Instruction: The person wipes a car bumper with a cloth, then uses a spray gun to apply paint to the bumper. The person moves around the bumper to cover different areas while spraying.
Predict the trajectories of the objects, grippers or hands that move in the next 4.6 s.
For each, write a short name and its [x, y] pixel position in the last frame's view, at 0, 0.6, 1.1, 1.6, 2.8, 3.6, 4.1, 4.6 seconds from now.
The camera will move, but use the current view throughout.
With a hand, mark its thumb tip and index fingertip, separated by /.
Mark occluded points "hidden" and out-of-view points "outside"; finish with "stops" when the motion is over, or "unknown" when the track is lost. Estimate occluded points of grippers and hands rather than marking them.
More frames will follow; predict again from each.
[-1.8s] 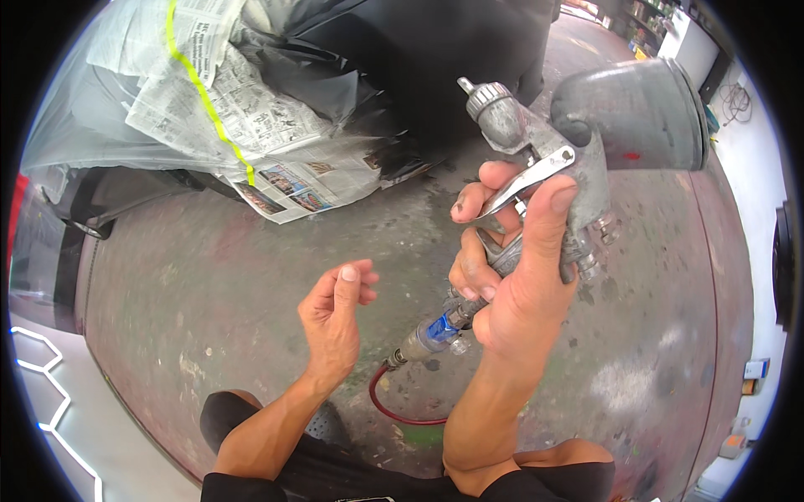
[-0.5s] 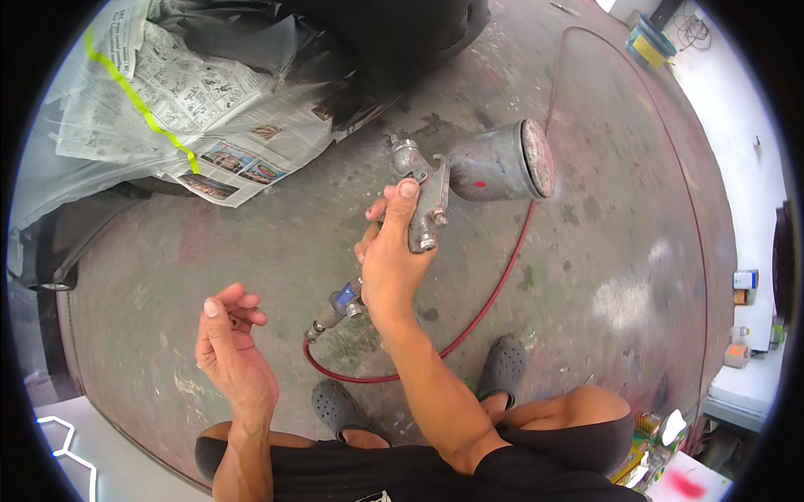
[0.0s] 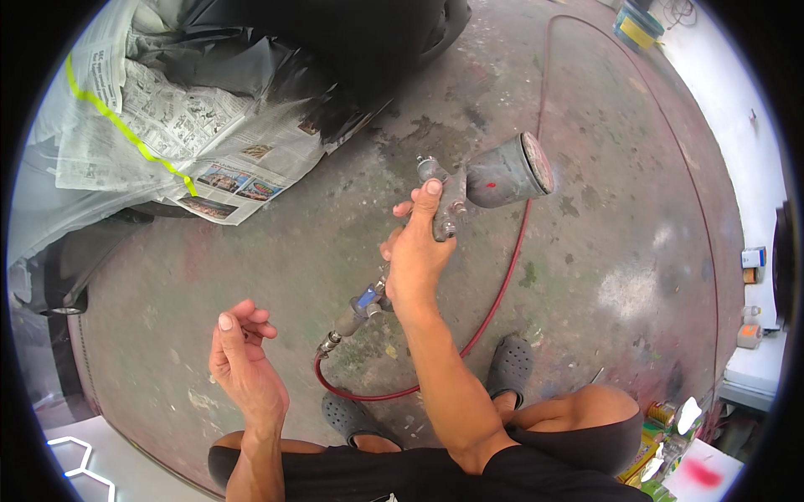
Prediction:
metal spray gun with paint cup: [455, 192] [489, 172] [497, 136] [455, 151] [347, 136] [475, 87] [545, 159] [432, 195]
red air hose: [492, 310] [528, 300] [546, 285] [539, 302] [536, 301] [570, 297] [543, 276] [548, 283]
left hand: [220, 320]/[250, 304] [231, 314]/[261, 301] [244, 309]/[271, 296] [244, 307]/[272, 294] [205, 343]/[237, 323] [225, 334]/[255, 313] [255, 319]/[279, 302] [375, 275]/[376, 269]
right hand: [435, 179]/[411, 198] [472, 157]/[443, 180] [472, 122]/[430, 152] [418, 150]/[368, 172] [277, 191]/[272, 199] [448, 89]/[362, 137] [526, 139]/[484, 156] [419, 189]/[390, 224]

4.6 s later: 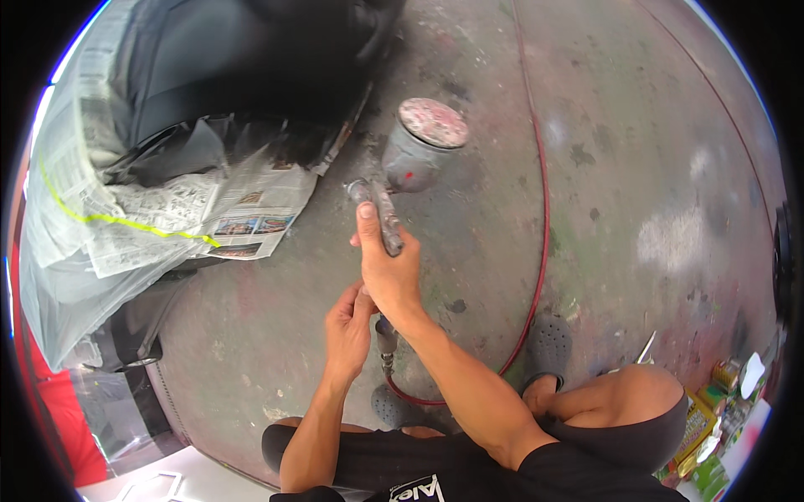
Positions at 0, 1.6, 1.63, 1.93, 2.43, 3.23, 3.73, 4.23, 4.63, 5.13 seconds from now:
metal spray gun with paint cup: [389, 201] [361, 177] [352, 181] [302, 215] [286, 222] [291, 130] [386, 142] [323, 198] [267, 231] [82, 262]
red air hose: [544, 264] [498, 211] [489, 215] [419, 251] [425, 261] [406, 266] [462, 256] [366, 257] [280, 278] hidden
left hand: [366, 287]/[375, 277] [362, 294]/[375, 277] [359, 299]/[372, 282] [335, 317]/[351, 297] [324, 328]/[339, 306] [296, 307]/[319, 289] [295, 314]/[318, 297] [217, 363]/[237, 336] [250, 364]/[269, 354] outside
right hand: [367, 202]/[361, 238] [330, 196]/[332, 212] [322, 201]/[325, 217] [274, 247]/[287, 244] [254, 264]/[268, 262] [252, 161]/[261, 194] [351, 147]/[349, 181] [280, 232]/[298, 213] [225, 299]/[261, 265] [78, 330]/[103, 323]

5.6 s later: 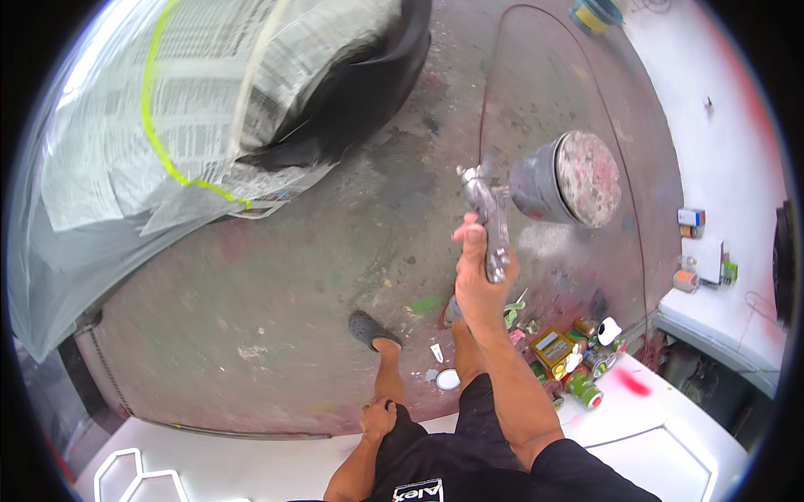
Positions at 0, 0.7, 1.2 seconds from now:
metal spray gun with paint cup: [505, 207] [590, 239] [583, 122]
red air hose: [482, 125] [589, 148] [624, 162]
left hand: [393, 405]/[386, 397] [438, 384]/[426, 372] [494, 299]/[477, 270]
right hand: [467, 226]/[463, 223] [580, 260]/[571, 254] [578, 136]/[563, 134]

